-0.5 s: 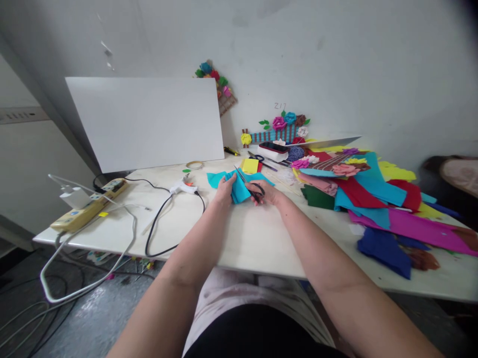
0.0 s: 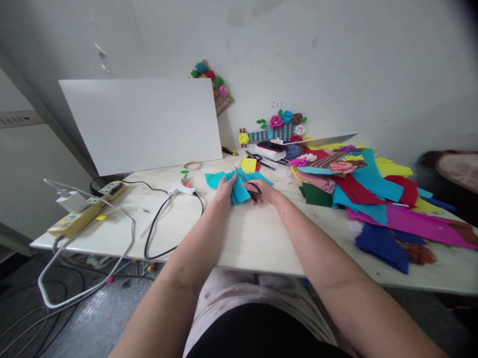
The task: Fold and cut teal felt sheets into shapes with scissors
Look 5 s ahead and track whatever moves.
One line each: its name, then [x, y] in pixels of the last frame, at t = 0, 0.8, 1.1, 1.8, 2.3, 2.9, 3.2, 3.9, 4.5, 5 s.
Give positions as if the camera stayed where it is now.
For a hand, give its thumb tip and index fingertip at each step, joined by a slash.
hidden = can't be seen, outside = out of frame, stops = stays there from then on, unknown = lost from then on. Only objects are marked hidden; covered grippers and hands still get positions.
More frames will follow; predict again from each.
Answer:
black-handled scissors: [247, 184] [247, 183] [246, 183] [246, 182] [246, 182] [246, 182] [247, 182] [249, 180] [264, 180] [265, 190]
right hand: [240, 185]/[248, 192] [240, 186]/[249, 191] [239, 187]/[249, 191] [239, 185]/[249, 191] [239, 184]/[249, 190] [239, 185]/[250, 191] [239, 187]/[250, 190] [241, 182]/[249, 188] [260, 183]/[266, 181] [264, 185]/[264, 182]

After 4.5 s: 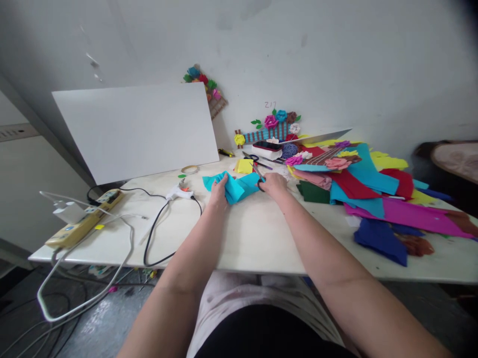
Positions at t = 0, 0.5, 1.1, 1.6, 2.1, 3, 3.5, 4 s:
black-handled scissors: [261, 180] [263, 190] hidden hidden hidden hidden [273, 189] [273, 189]
right hand: [258, 183]/[263, 181] [261, 185]/[262, 183] [240, 192]/[241, 193] [240, 193]/[240, 192] [240, 194]/[240, 193] [241, 194]/[240, 193] [242, 192]/[240, 192] [248, 184]/[243, 183]

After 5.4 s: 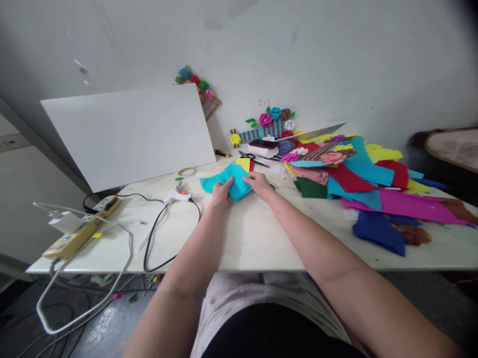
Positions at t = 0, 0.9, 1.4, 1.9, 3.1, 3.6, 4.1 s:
folded teal felt sheet: [237, 181] [240, 175] [243, 172] stops
left hand: [235, 175]/[232, 175] [239, 176]/[236, 180] [235, 174]/[234, 179] [228, 179]/[225, 182] [217, 182]/[216, 179] [244, 182]/[239, 191] [244, 185]/[238, 192]
right hand: [242, 178]/[248, 182] [251, 171]/[256, 176] stops

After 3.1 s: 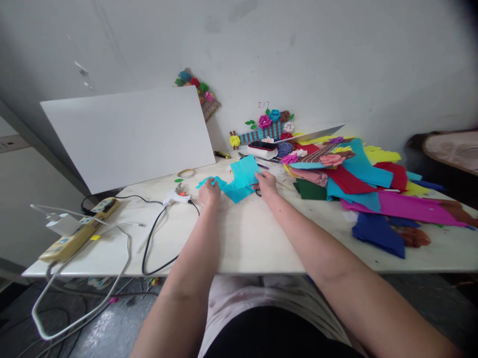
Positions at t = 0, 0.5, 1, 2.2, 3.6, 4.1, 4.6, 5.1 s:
folded teal felt sheet: [243, 175] [243, 174] [243, 174] [246, 174] [241, 175] [237, 182] [237, 182] [233, 187]
left hand: [216, 183]/[216, 180] [244, 184]/[239, 193] [243, 187]/[237, 193] [231, 194]/[230, 193] [235, 181]/[229, 184] [233, 182]/[232, 180] [233, 184]/[233, 181] [228, 177]/[232, 177]
right hand: [254, 172]/[258, 177] [253, 172]/[256, 176] [253, 172]/[255, 177] [258, 172]/[262, 175] [254, 172]/[252, 172] [247, 176]/[243, 175] [246, 176]/[242, 176] [241, 180]/[240, 180]

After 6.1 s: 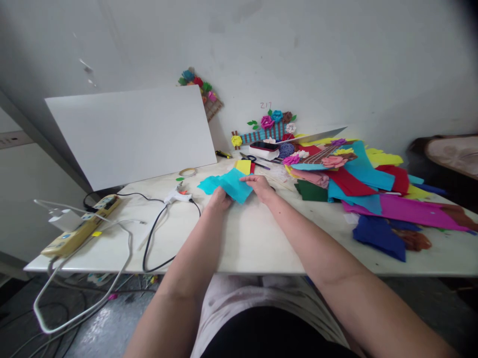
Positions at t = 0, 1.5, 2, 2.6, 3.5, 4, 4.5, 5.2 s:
left hand: [233, 180]/[236, 174] [215, 174]/[234, 175] [231, 179]/[233, 176] [231, 179]/[233, 176] [233, 179]/[234, 181] [233, 179]/[231, 184] [233, 179]/[230, 185] [233, 181]/[226, 186]

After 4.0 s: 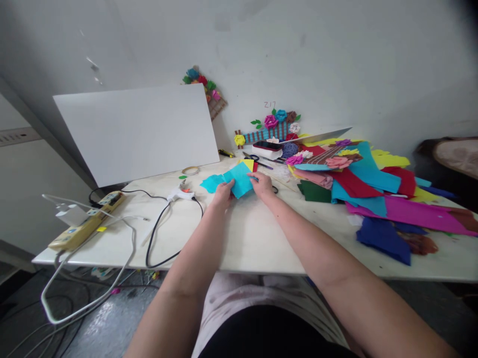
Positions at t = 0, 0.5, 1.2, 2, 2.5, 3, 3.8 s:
folded teal felt sheet: [240, 181] [239, 181] [239, 183] [238, 185] [238, 188] [232, 189] [233, 189]
right hand: [252, 179]/[245, 175] [250, 181]/[244, 179] [249, 182]/[244, 179] [248, 184]/[242, 180] [248, 184]/[242, 177] [238, 201]/[228, 183] [240, 191]/[230, 183]

